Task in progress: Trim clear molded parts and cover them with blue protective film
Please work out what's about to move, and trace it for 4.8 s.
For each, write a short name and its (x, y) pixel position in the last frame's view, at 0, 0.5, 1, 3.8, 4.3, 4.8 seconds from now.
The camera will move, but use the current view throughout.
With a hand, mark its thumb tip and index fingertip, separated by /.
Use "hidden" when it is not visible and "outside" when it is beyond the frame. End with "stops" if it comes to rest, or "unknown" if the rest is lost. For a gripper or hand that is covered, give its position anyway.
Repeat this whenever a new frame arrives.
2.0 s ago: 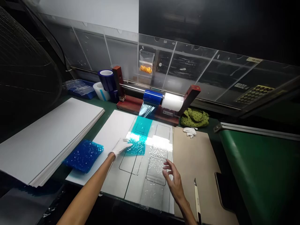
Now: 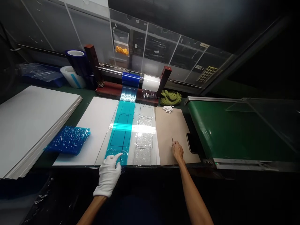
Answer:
craft knife: (175, 146) (147, 144) (163, 147) (154, 132) (149, 126) (168, 141)
left hand: (118, 161)/(121, 154) (133, 154)/(133, 148) (133, 153)/(131, 149) (138, 133)/(136, 129) (137, 135)/(136, 130) (139, 136)/(138, 134)
right hand: (174, 143)/(172, 144) (142, 142)/(141, 145) (158, 144)/(156, 148) (149, 129)/(148, 131) (143, 125)/(143, 128) (163, 137)/(162, 138)

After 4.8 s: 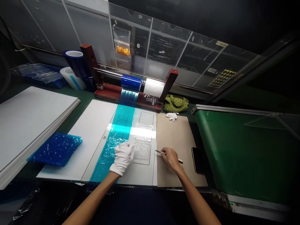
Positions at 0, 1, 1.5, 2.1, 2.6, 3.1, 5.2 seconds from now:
craft knife: (169, 156) (160, 160) (159, 159) (156, 155) (119, 161) (109, 160) (124, 136)
film-covered clear molded part: (141, 151) (127, 122) (124, 115) (122, 118) (123, 126) stops
right hand: (163, 152)/(162, 153) (158, 158)/(159, 162) (157, 156)/(157, 160) (155, 155)/(154, 154) (119, 162)/(112, 159) (108, 160)/(103, 160) (117, 135)/(114, 136)

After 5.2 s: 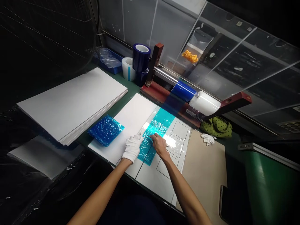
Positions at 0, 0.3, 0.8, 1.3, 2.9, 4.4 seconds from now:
craft knife: (159, 141) (159, 141) (165, 163) (161, 169) (171, 180) (200, 171)
left hand: (144, 141)/(143, 138) (143, 141)/(143, 139) (139, 151)/(138, 151) (140, 157)/(142, 158) (139, 166)/(129, 174) (170, 151)/(181, 151)
right hand: (153, 138)/(149, 136) (155, 138)/(150, 138) (168, 165)/(164, 161) (162, 171)/(158, 166) (172, 183)/(170, 178) (198, 173)/(198, 167)

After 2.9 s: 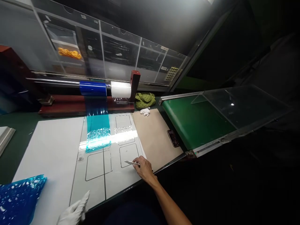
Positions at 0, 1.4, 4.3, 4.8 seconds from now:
craft knife: (134, 164) (151, 136) hidden (161, 145)
clear molded part: hidden hidden (206, 105) (187, 113)
clear molded part: hidden hidden (230, 133) (209, 123)
left hand: (91, 190)/(86, 209) (121, 145)/(129, 137) unknown
right hand: (135, 165)/(133, 163) (151, 139)/(150, 135) (225, 107)/(222, 109) (192, 112)/(186, 113)

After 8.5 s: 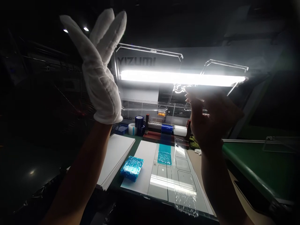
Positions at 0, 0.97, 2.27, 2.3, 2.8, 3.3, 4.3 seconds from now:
clear molded part: (148, 78) (142, 166) (143, 186) (143, 186) (142, 181) (154, 181) (176, 167)
clear molded part: (224, 88) (174, 175) (166, 189) (167, 190) (169, 179) (177, 179) (200, 160)
left hand: (78, 75)/outside (147, 191)/(145, 150) (154, 212)/(143, 165) (153, 212)/(143, 165) (143, 200)/(149, 163) (150, 190)/(157, 163) (184, 171)/(167, 161)
right hand: (190, 96)/(184, 93) (162, 166)/(157, 170) (170, 218)/(164, 167) (171, 217)/(165, 166) (172, 202)/(164, 158) (185, 199)/(173, 160) (199, 166)/(198, 151)

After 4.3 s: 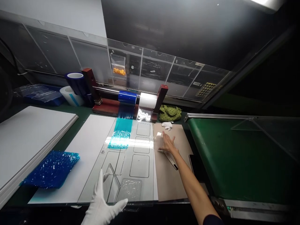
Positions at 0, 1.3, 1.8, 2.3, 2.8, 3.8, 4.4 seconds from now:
craft knife: (171, 160) outside outside outside (169, 195) (171, 180) (171, 180)
clear molded part: (111, 183) outside hidden hidden outside (134, 178) (132, 167)
left hand: (122, 192)/(100, 170) outside unknown

